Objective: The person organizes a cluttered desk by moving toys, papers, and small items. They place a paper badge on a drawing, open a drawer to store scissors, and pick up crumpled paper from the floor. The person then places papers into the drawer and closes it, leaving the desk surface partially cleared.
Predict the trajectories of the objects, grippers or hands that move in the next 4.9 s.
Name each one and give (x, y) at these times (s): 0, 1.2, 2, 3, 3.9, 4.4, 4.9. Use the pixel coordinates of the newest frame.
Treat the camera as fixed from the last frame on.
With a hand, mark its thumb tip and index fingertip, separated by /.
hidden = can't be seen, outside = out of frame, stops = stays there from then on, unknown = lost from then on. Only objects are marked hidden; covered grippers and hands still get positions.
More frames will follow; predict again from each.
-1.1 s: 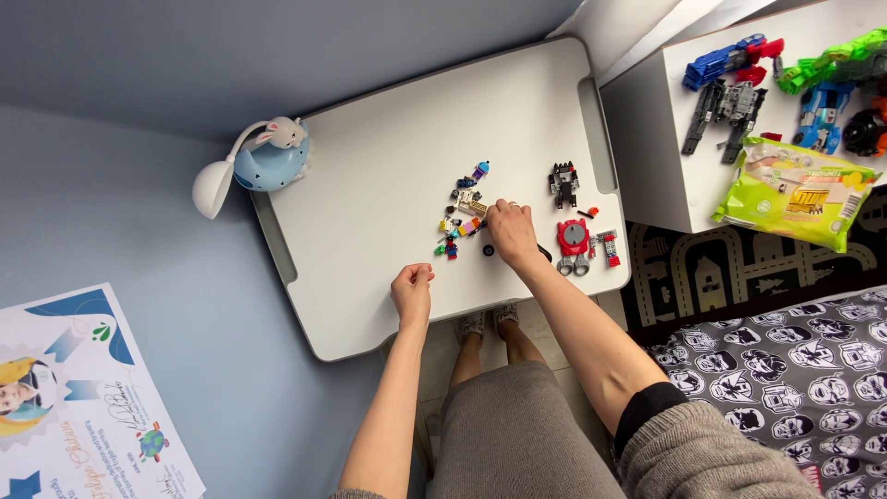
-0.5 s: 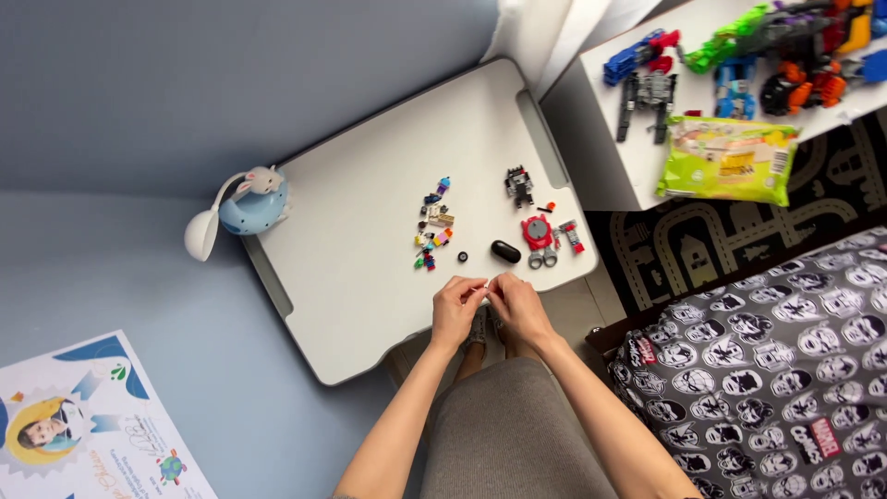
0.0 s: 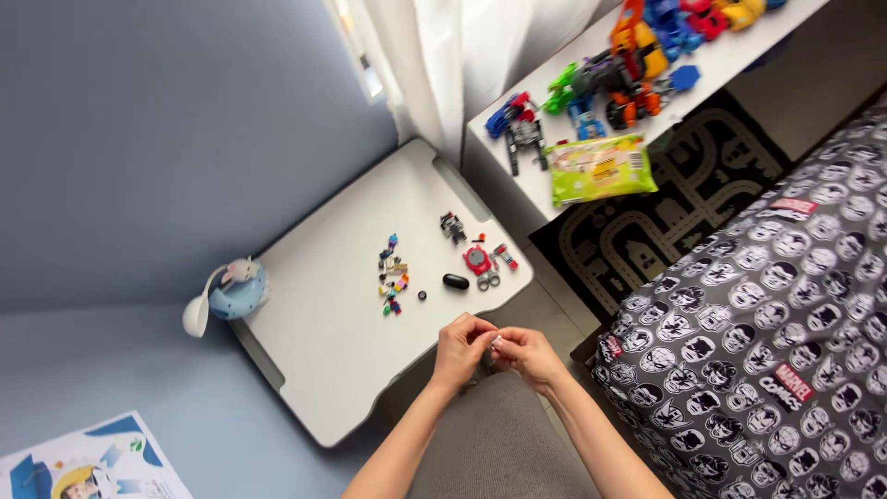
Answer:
small white paper scrap: (496, 341) outside hidden hidden hidden hidden hidden
left hand: (495, 333)/(495, 328) outside (854, 338)/(861, 336) (696, 105)/(698, 106) outside outside outside
right hand: (493, 342)/(489, 338) (789, 479)/(757, 468) (796, 342)/(803, 317) (751, 322)/(755, 313) (819, 332)/(812, 326) (871, 497)/(856, 490) outside

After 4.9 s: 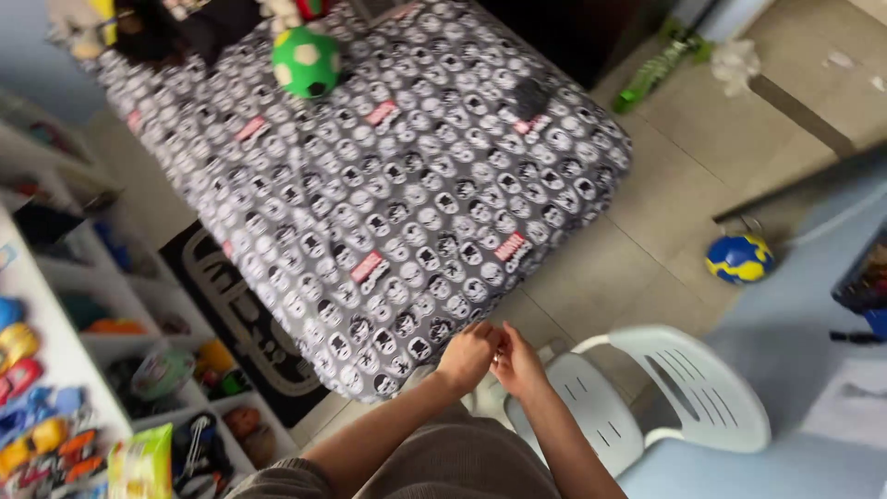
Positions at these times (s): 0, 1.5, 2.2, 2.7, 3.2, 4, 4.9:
left hand: (497, 346)/(494, 346) (853, 64)/(864, 54) outside outside outside outside outside
right hand: (505, 322)/(497, 332) (808, 106)/(805, 103) outside outside outside outside outside

